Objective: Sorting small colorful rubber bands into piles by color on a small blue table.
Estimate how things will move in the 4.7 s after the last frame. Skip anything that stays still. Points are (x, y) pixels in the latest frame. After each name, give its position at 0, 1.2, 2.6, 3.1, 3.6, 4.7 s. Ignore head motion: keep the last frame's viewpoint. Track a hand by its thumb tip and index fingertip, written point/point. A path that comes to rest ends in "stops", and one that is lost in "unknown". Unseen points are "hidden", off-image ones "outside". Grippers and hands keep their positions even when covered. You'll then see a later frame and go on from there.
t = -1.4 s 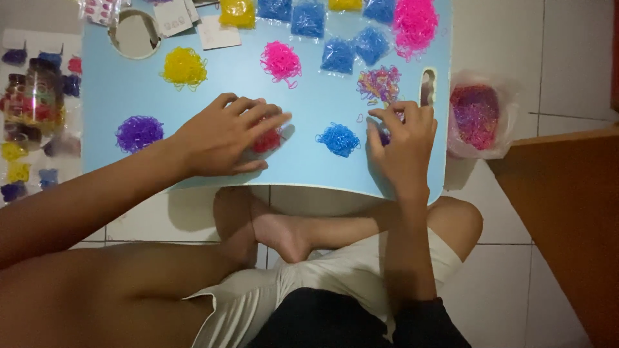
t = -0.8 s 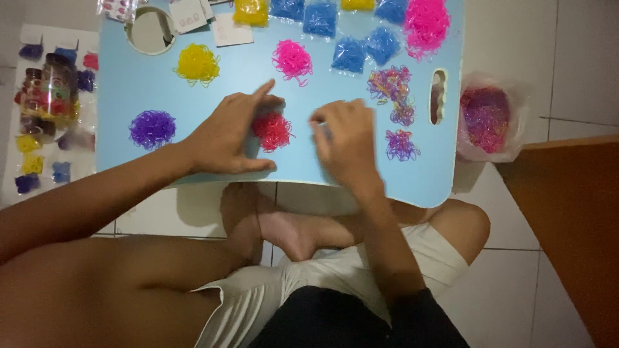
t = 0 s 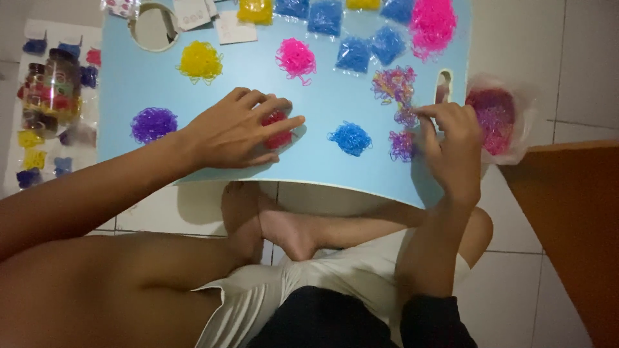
left hand: (271, 155)/(302, 121) (272, 154)/(295, 90) (275, 154)/(299, 117) (276, 153)/(300, 112) (282, 154)/(302, 109) (265, 173)/(261, 184)
right hand: (423, 117)/(413, 114) (286, 219)/(281, 216) (392, 134)/(396, 131) (394, 129)/(396, 125) (406, 125)/(406, 124) (281, 182)/(286, 180)

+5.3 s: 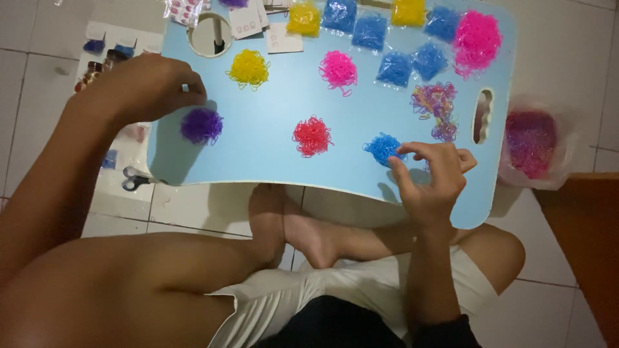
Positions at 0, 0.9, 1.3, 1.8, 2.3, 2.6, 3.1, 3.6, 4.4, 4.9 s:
left hand: (195, 101)/(196, 98) (248, 140)/(245, 113) (271, 156)/(275, 146) (274, 154)/(277, 146) (275, 151)/(276, 145) (272, 151)/(273, 145) (271, 146)/(272, 143) (295, 145)/(305, 112) (270, 91)/(272, 84) (242, 59)/(245, 43)
right hand: (388, 157)/(401, 149) (470, 138)/(467, 138) (436, 126)/(437, 122) (419, 111)/(423, 110) (433, 107)/(429, 110) (443, 108)/(441, 112) (442, 110)/(436, 107) (412, 117)/(409, 117) (329, 156)/(333, 142) (459, 134)/(460, 122)

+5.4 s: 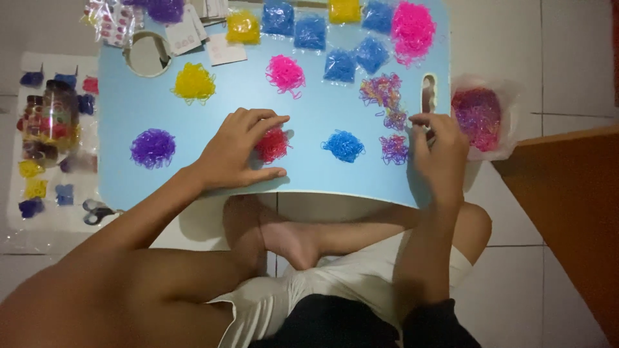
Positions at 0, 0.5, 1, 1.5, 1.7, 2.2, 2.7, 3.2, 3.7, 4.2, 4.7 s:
right hand: (417, 127)/(411, 120) (403, 147)/(400, 142) (406, 142)/(403, 141) (417, 146)/(409, 141) (410, 153)/(408, 144) (374, 148)/(391, 134) (383, 112)/(398, 100) (402, 126)/(401, 125) (386, 119)/(403, 105) (400, 114)/(402, 109) (408, 116)/(408, 116)

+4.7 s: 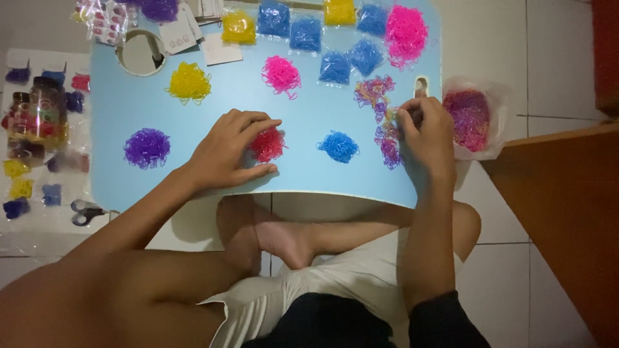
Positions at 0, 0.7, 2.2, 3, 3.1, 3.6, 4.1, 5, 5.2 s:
right hand: (402, 112)/(402, 113) (396, 113)/(396, 106) (397, 116)/(398, 114) (298, 84)/(296, 78) (296, 76)/(289, 63) (286, 90)/(260, 67) (340, 90)/(325, 67) (399, 81)/(394, 69) (391, 80)/(387, 74)

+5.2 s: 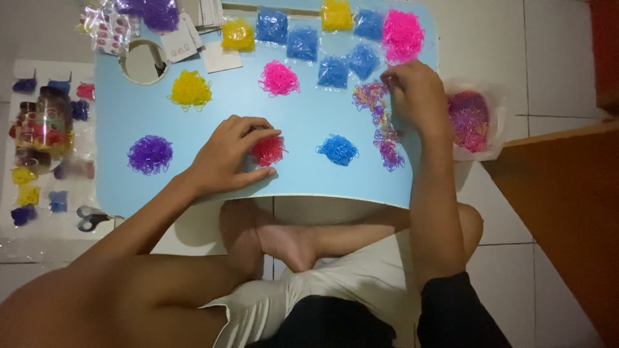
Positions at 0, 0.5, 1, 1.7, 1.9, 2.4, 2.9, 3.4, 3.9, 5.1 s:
left hand: (272, 172)/(279, 134) (275, 173)/(278, 136) (275, 173)/(278, 134) (275, 174)/(277, 135) (274, 174)/(277, 134) (281, 178)/(292, 143) (278, 176)/(289, 155) (277, 176)/(290, 142) (277, 178)/(289, 140) (276, 174)/(272, 117)
right hand: (390, 85)/(385, 79) (395, 91)/(385, 80) (390, 93)/(387, 88) (371, 126)/(363, 121) (333, 154)/(341, 126) (322, 143)/(324, 144) (413, 104)/(407, 96) (397, 96)/(398, 97) (390, 93)/(390, 89) (299, 140)/(294, 137)

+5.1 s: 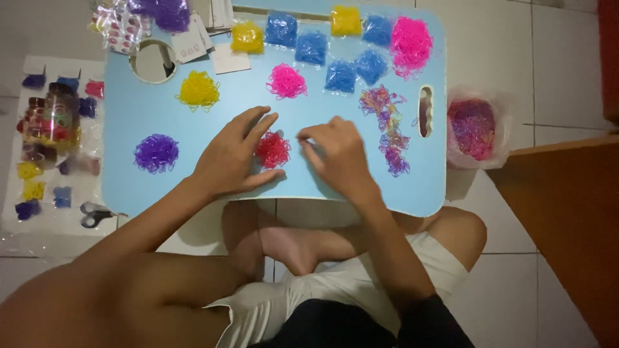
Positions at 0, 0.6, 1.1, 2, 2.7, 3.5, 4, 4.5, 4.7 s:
left hand: (281, 171)/(278, 115) (280, 174)/(291, 140) (276, 176)/(273, 113) (266, 159)/(251, 103) (272, 173)/(271, 120) (273, 167)/(276, 127) (272, 168)/(275, 127) (271, 163)/(271, 136) (268, 156)/(270, 148)
right hand: (304, 139)/(300, 135) (393, 116)/(389, 111) (396, 95)/(394, 92) (363, 104)/(364, 106) (274, 138)/(276, 137) (399, 86)/(400, 87) (401, 99)/(396, 99) (326, 126)/(322, 123) (272, 154)/(269, 148)

